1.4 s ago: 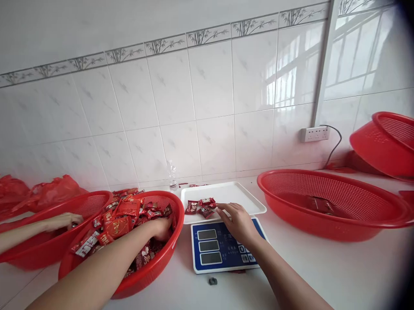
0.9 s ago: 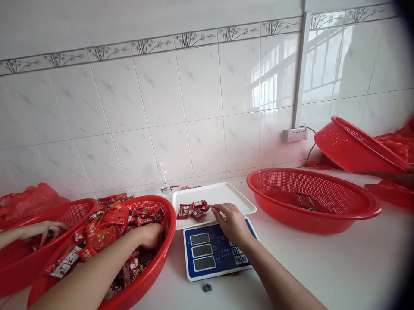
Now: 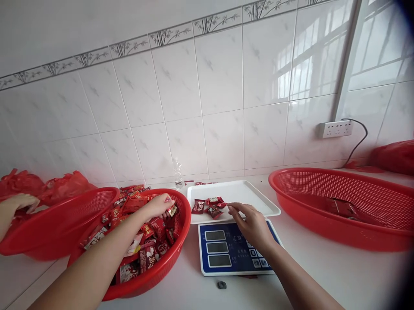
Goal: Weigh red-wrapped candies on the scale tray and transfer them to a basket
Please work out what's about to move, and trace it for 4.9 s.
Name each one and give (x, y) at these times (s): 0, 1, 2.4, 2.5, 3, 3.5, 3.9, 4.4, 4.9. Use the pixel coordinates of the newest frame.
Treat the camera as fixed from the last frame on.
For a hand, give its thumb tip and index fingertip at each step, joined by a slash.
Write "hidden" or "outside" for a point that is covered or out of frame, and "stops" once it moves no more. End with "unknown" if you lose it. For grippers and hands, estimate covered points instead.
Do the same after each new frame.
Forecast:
small pile of red-wrapped candies: (208, 207) (208, 207) (208, 207) (208, 207) (208, 207) (208, 207) (208, 207) (208, 207) (220, 205)
red and gold wrapped candy: (171, 209) (210, 201) (207, 211) (207, 211) (207, 211) (207, 211) (207, 211) (207, 211) hidden
red and white wrapped candy: hidden hidden hidden hidden hidden hidden hidden (174, 189) (210, 202)
left hand: (177, 204)/(171, 205) (207, 212)/(208, 193) (168, 222)/(176, 216) (168, 220)/(175, 217) (173, 202)/(171, 203) (174, 204)/(172, 204) (174, 203)/(173, 203) (178, 191)/(177, 186) (212, 203)/(215, 199)
right hand: (231, 207)/(226, 208) (231, 207)/(225, 205) (232, 206)/(238, 185) (236, 204)/(252, 182) (235, 204)/(240, 184) (228, 208)/(226, 199) (232, 206)/(240, 185) (230, 207)/(225, 197) (224, 213)/(220, 216)

